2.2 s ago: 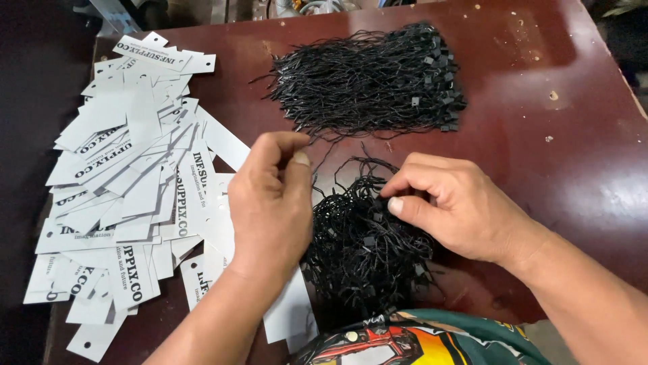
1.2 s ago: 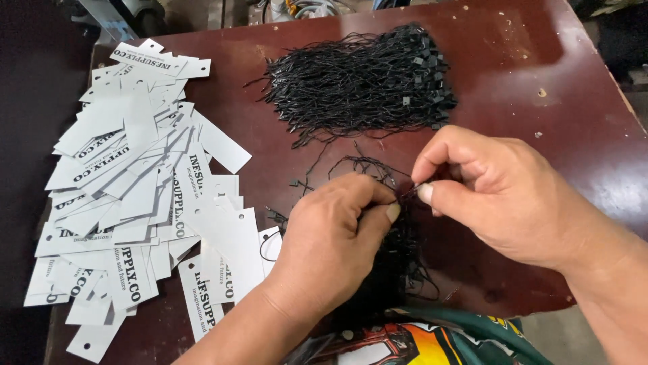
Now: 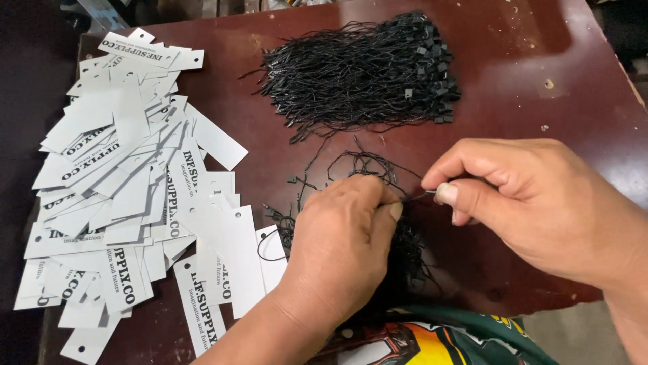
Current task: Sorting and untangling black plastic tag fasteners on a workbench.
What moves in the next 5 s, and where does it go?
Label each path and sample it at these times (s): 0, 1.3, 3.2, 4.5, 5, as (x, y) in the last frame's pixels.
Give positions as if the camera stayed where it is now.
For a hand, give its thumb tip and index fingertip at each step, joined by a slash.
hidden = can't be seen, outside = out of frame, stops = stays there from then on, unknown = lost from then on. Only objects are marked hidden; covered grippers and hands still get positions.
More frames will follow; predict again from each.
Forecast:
black string tag fastener: (415, 197) (405, 193) (436, 171) (376, 98) (403, 104)
left hand: (392, 206)/(391, 215) (372, 209)/(375, 213) (424, 202)/(425, 196) (302, 79)/(327, 92) (370, 86)/(384, 115)
right hand: (446, 190)/(430, 190) (435, 184)/(424, 181) (498, 99)/(507, 88) (482, 127)/(454, 102) (459, 164)/(433, 85)

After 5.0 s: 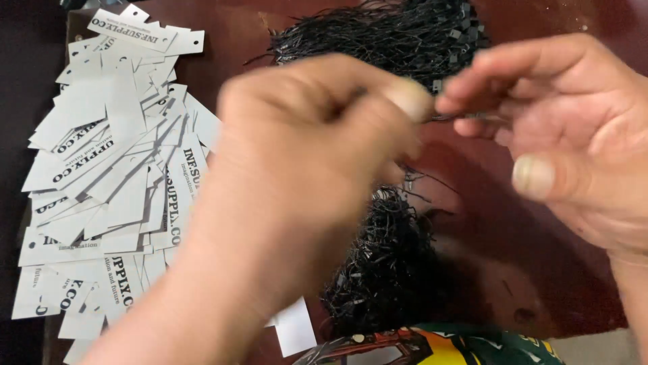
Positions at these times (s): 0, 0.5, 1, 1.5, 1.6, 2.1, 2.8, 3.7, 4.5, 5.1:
black string tag fastener: (446, 115) (396, 79) (395, 61) (390, 61) hidden hidden hidden hidden hidden hidden
black string tag fastener: hidden hidden hidden hidden hidden (430, 223) (493, 220) (427, 89) (402, 77) hidden
left hand: (410, 97)/(424, 132) (283, 34)/(302, 34) (301, 60)/(297, 75) (300, 78)/(292, 66) (294, 78)/(285, 54) (366, 166)/(372, 159) (465, 242)/(461, 236) (327, 116)/(324, 125) (305, 96)/(299, 86) (387, 214)/(388, 192)
right hand: (509, 189)/(479, 87) (519, 116)/(487, 111) (500, 51)/(495, 40) (491, 60)/(491, 38) (487, 94)/(483, 81) (449, 232)/(445, 231) (534, 184)/(536, 168) (532, 46)/(536, 43) (512, 61)/(506, 52) (456, 242)/(466, 240)

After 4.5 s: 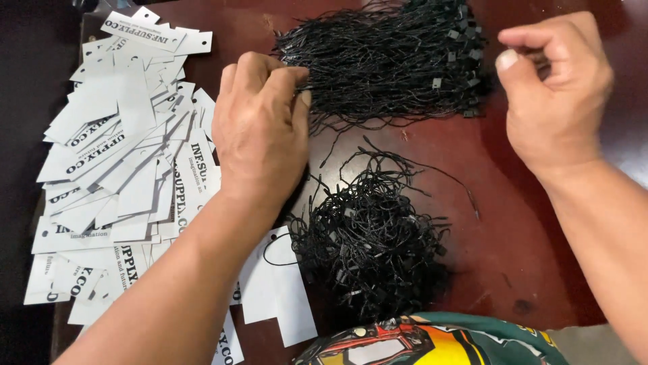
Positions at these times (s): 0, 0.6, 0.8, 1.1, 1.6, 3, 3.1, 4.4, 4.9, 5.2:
black string tag fastener: hidden (439, 232) (447, 222) (450, 199) (474, 173) (543, 141) (540, 158) (401, 89) (400, 85) (406, 87)
left hand: (306, 91)/(301, 81) (384, 203)/(386, 182) (443, 234)/(432, 178) (444, 221)/(433, 214) (457, 201)/(455, 197) (372, 224)/(387, 213) (412, 237)/(404, 170) (306, 117)/(302, 121) (303, 106)/(301, 120) (304, 107)/(301, 119)
right hand: (506, 58)/(501, 50) (453, 234)/(463, 232) (457, 220)/(462, 220) (466, 188)/(454, 182) (506, 154)/(487, 156) outside (582, 156)/(566, 126) (501, 68)/(498, 65) (498, 69)/(491, 68) (511, 78)/(508, 70)

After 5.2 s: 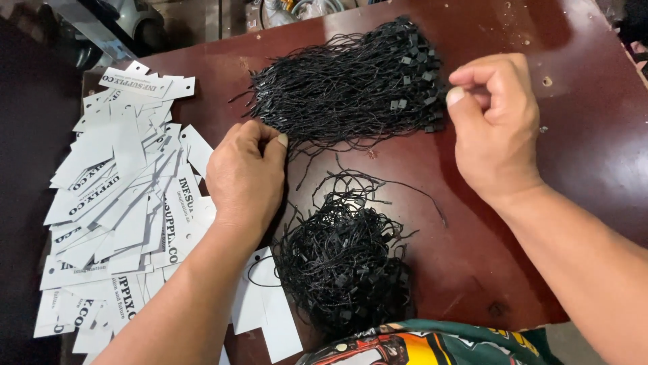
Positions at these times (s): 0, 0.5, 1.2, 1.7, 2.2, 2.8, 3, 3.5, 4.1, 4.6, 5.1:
black string tag fastener: hidden hidden (448, 246) (546, 175) (553, 193) (438, 235) (422, 223) (366, 113) (352, 108) hidden hidden
left hand: (279, 138)/(278, 148) (270, 157)/(274, 134) (420, 297)/(397, 226) (392, 267)/(391, 223) (395, 295)/(385, 221) (373, 264)/(377, 273) (330, 247)/(335, 265) (279, 128)/(282, 136) (270, 128)/(270, 134) (260, 132)/(266, 129) (398, 256)/(381, 211)
right hand: (457, 98)/(452, 91) (417, 277)/(412, 263) (474, 242)/(472, 238) (567, 153)/(561, 162) (582, 214)/(547, 196) (510, 211)/(502, 218) (506, 198)/(498, 202) (457, 102)/(457, 105) (434, 89)/(433, 87) (429, 180)/(419, 171) (441, 251)/(454, 256)

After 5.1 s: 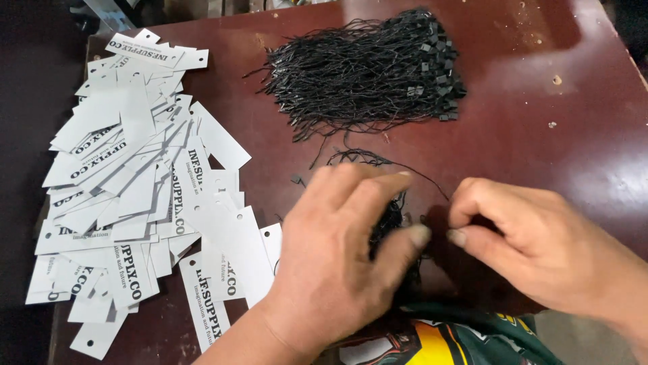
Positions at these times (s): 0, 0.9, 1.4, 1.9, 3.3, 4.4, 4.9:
black string tag fastener: (441, 233) (477, 206) (483, 206) (497, 206) (380, 71) (368, 82) hidden
left hand: (423, 226)/(408, 181) (356, 275)/(405, 231) (485, 250)/(475, 222) (521, 226)/(501, 152) (284, 93)/(278, 101) (285, 103)/(277, 107) (301, 138)/(296, 135)
right hand: (456, 231)/(468, 236) (564, 168)/(557, 168) unknown

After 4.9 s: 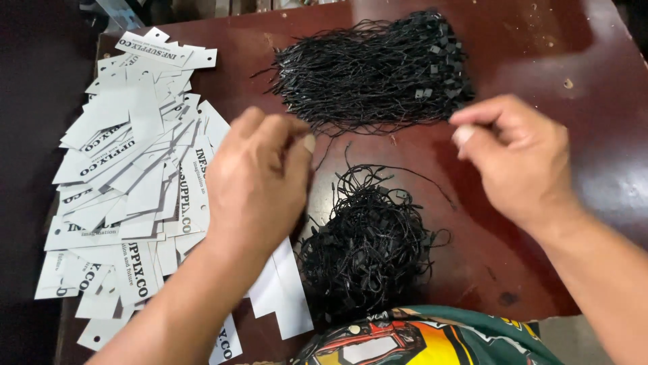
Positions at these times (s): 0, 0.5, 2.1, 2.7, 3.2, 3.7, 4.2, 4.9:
black string tag fastener: hidden (391, 202) (445, 208) (389, 169) (383, 120) (383, 76) (375, 80) hidden
left hand: (308, 139)/(303, 136) (368, 220)/(362, 209) (445, 254)/(424, 154) (285, 187)/(294, 199) (286, 129)/(285, 146) (287, 90)/(289, 94) (285, 95)/(287, 100) (346, 198)/(349, 182)
right hand: (465, 133)/(456, 122) (396, 199)/(404, 200) (485, 191)/(469, 185) (503, 152)/(502, 142) (473, 109)/(487, 103) (472, 66)/(476, 63) (462, 69)/(462, 68) (390, 197)/(382, 194)

